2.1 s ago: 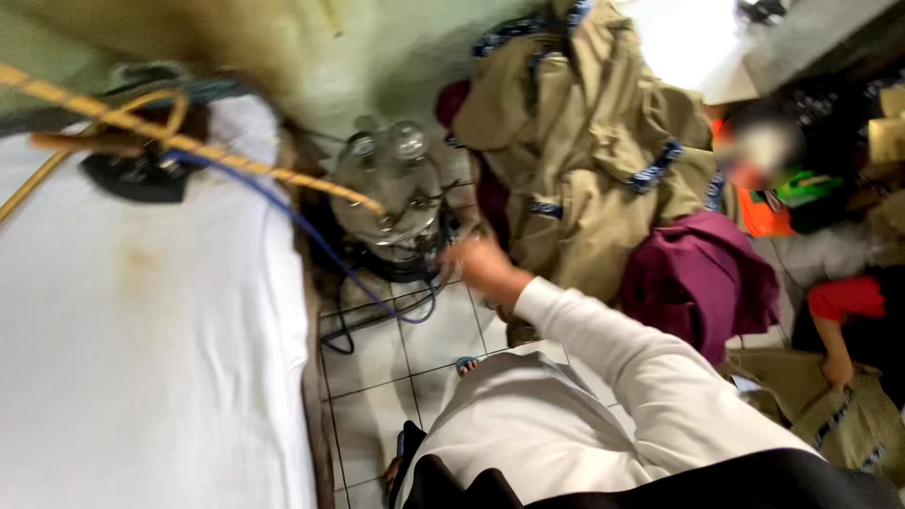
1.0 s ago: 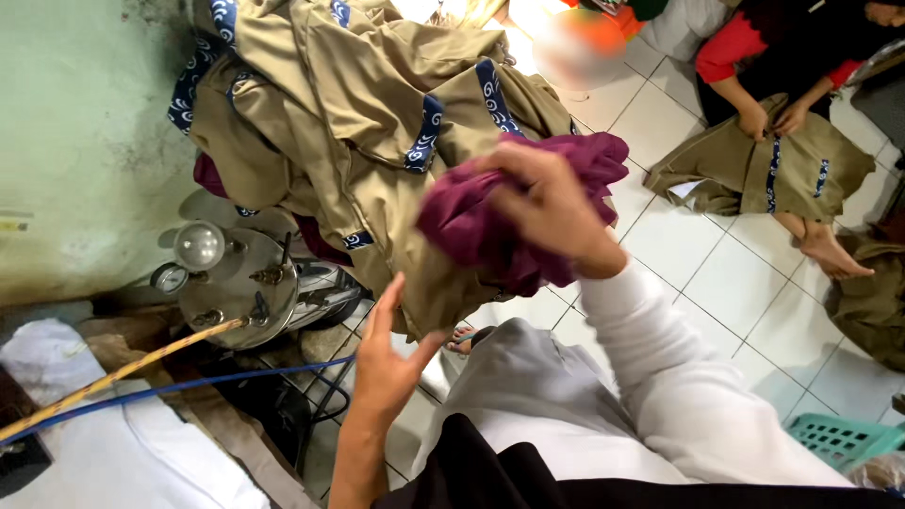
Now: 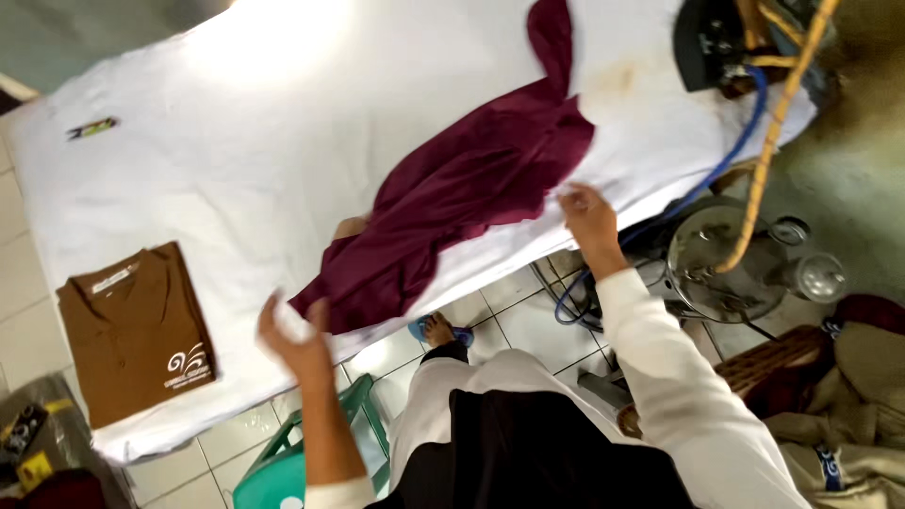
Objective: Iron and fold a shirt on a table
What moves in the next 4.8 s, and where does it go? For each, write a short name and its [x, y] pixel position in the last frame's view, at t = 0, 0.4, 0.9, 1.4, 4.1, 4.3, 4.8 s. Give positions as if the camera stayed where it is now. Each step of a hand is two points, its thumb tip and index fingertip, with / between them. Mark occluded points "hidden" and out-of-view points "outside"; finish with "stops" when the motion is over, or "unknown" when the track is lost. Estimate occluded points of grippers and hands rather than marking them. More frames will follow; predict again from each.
maroon long-sleeved shirt: [452, 191] [434, 166] [385, 136] [362, 131] [208, 42] [246, 109] [255, 112]
left hand: [303, 304]/[254, 301] [287, 228]/[280, 211] [277, 295]/[260, 315] [386, 195]/[383, 191] [139, 182]/[143, 193] [267, 249]/[265, 250] [351, 169]/[347, 150]
right hand: [548, 211]/[550, 204] [587, 54]/[586, 59] [584, 65]/[575, 55] [587, 50]/[591, 52] outside [609, 65]/[615, 62] [587, 70]/[594, 89]

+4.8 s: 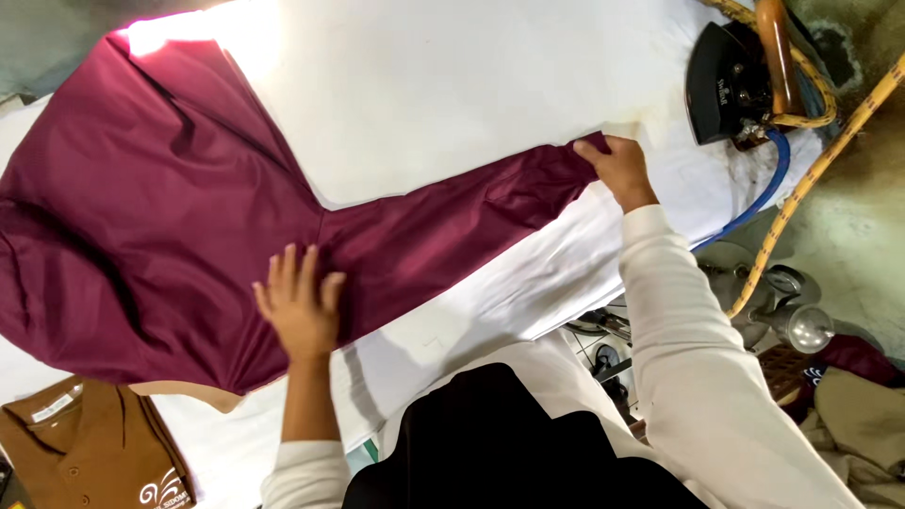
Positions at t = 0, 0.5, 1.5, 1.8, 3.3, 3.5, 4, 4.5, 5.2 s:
maroon long-sleeved shirt: [191, 226] [205, 228] [189, 223] [203, 222] [247, 246] [232, 242] [209, 231] [211, 249] [189, 236]
left hand: [318, 275]/[311, 258] [388, 261]/[362, 225] [338, 216]/[333, 214] [358, 212]/[350, 209] [550, 249]/[543, 235] [516, 268]/[507, 259] [475, 233]/[450, 198] [366, 296]/[336, 271] [355, 220]/[349, 217]
right hand: [580, 136]/[586, 151] [595, 155]/[591, 153] [617, 186]/[609, 158] [608, 179]/[602, 154] [583, 164]/[579, 133] [573, 167]/[575, 131] [563, 174]/[566, 136] stops

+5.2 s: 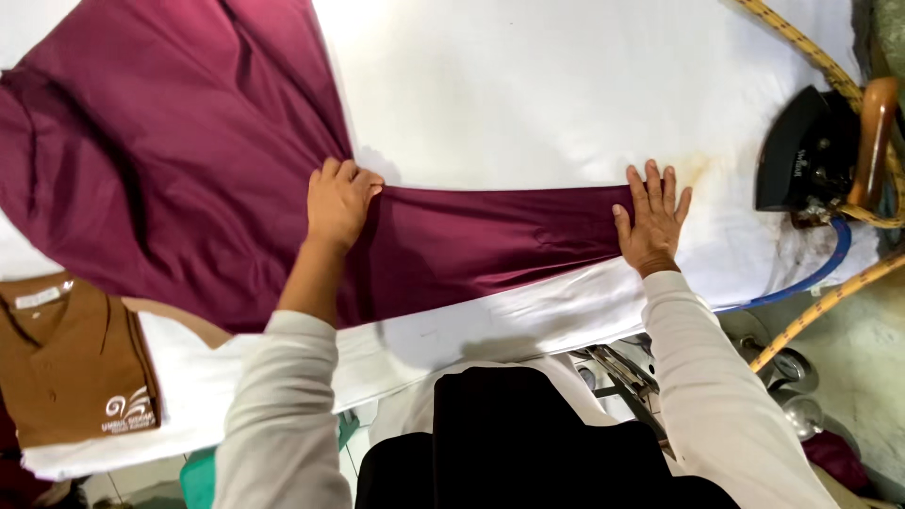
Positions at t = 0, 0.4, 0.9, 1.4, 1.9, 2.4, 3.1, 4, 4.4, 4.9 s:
maroon long-sleeved shirt: [212, 163] [229, 159] [241, 168] [246, 178] [254, 182] [244, 174] [227, 182] stops
black steam iron with wooden handle: [817, 153] [817, 153] [817, 153] [817, 153] [817, 153] [817, 153] [811, 150] [505, 274] [367, 307] [453, 239]
left hand: [385, 192]/[379, 188] [408, 278]/[364, 239] [459, 280]/[453, 260] [506, 279]/[517, 273] [533, 279]/[536, 273] [524, 295]/[533, 280] [512, 308]/[523, 272] [360, 336]/[326, 310] [249, 372]/[225, 355] [233, 378]/[210, 365]
right hand: [615, 206]/[631, 170] [611, 205]/[628, 167] [643, 212]/[659, 181] [633, 249]/[632, 251] [658, 246]/[650, 247] [626, 225]/[643, 190] [825, 144]/[848, 137] [526, 295]/[505, 269] [379, 337]/[356, 313] [464, 257]/[459, 225]

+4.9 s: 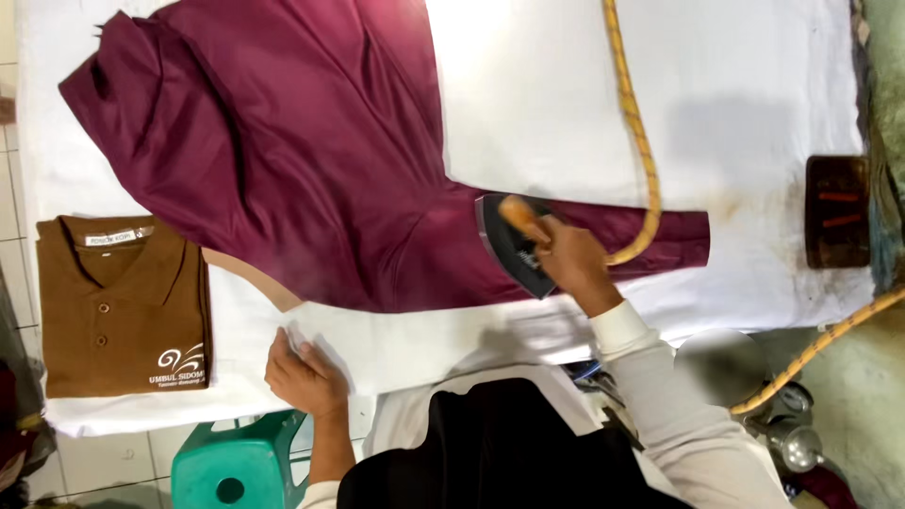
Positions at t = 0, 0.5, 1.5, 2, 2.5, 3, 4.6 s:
maroon long-sleeved shirt: [311, 156] [311, 156] [324, 146] [329, 142] [419, 219] [238, 382] [306, 227]
black steam iron with wooden handle: [518, 240] [493, 223] [736, 237] [753, 217] [743, 215] stops
left hand: [303, 342]/[281, 327] [445, 259]/[429, 221] unknown
right hand: [535, 254]/[531, 226] [512, 221]/[520, 196] [772, 251]/[786, 238] [764, 224]/[790, 185] [443, 201]/[401, 187] [354, 230]/[333, 206] [670, 228]/[690, 202]

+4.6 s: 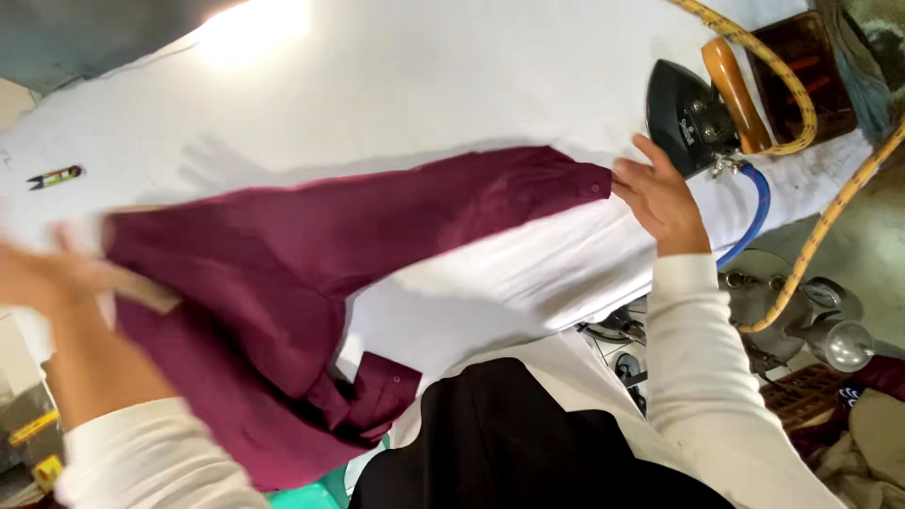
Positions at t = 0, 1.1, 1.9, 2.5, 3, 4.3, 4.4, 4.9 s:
maroon long-sleeved shirt: [276, 290] [265, 299] [276, 276] [266, 281] [261, 280] [260, 306] stops
black steam iron with wooden handle: [696, 116] [696, 116] [696, 116] [696, 116] [696, 116] [656, 151] [616, 171] [509, 180]
left hand: [23, 216]/outside [383, 217]/[361, 188] [406, 218]/[372, 184] [394, 212]/[360, 180] [368, 179]/[329, 151] [545, 193]/[537, 148] [546, 196]/[536, 150] [325, 194]/[283, 177]
right hand: [609, 173]/[625, 138] [592, 150]/[591, 140] [605, 159]/[608, 142] [562, 158]/[580, 124] [565, 155]/[582, 121] [677, 145]/[728, 91] [639, 158]/[671, 115] [524, 174]/[521, 154]

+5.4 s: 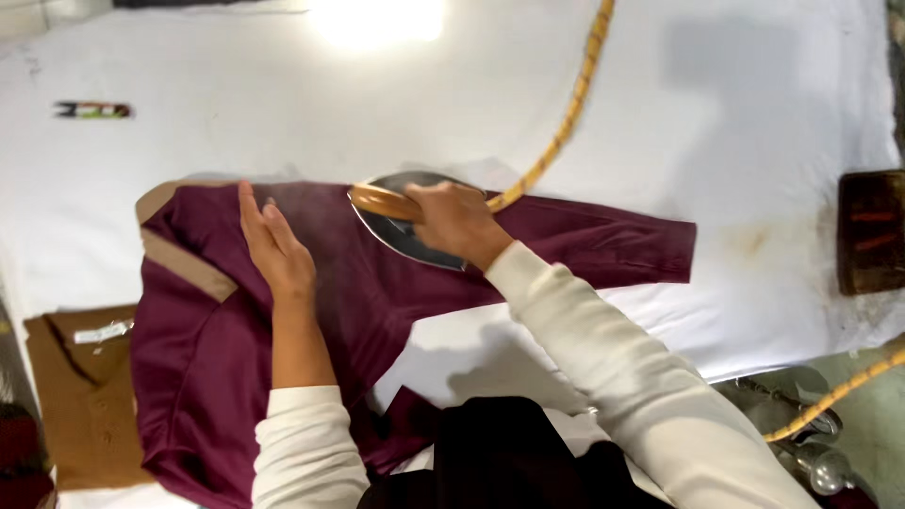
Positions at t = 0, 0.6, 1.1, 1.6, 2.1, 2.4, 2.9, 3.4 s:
maroon long-sleeved shirt: [269, 318] [269, 318] [269, 318] [269, 318] [269, 318] [269, 318] [294, 320] [285, 340]
black steam iron with wooden handle: [413, 219] [460, 283] [568, 287] [654, 291] [745, 213] [792, 224] [781, 224] [781, 224]
left hand: [267, 210]/[242, 183] [333, 386]/[315, 367] [463, 350]/[449, 312] [459, 349]/[429, 304] [414, 387]/[395, 352] [421, 419]/[405, 392] [290, 365]/[239, 355] [158, 460]/[155, 438]
right hand: [417, 226]/[408, 193] [468, 303]/[460, 290] [611, 315]/[603, 303] [724, 323]/[720, 312] [790, 224]/[805, 208] [827, 223]/outside [593, 218]/[600, 199] [340, 238]/[342, 226]

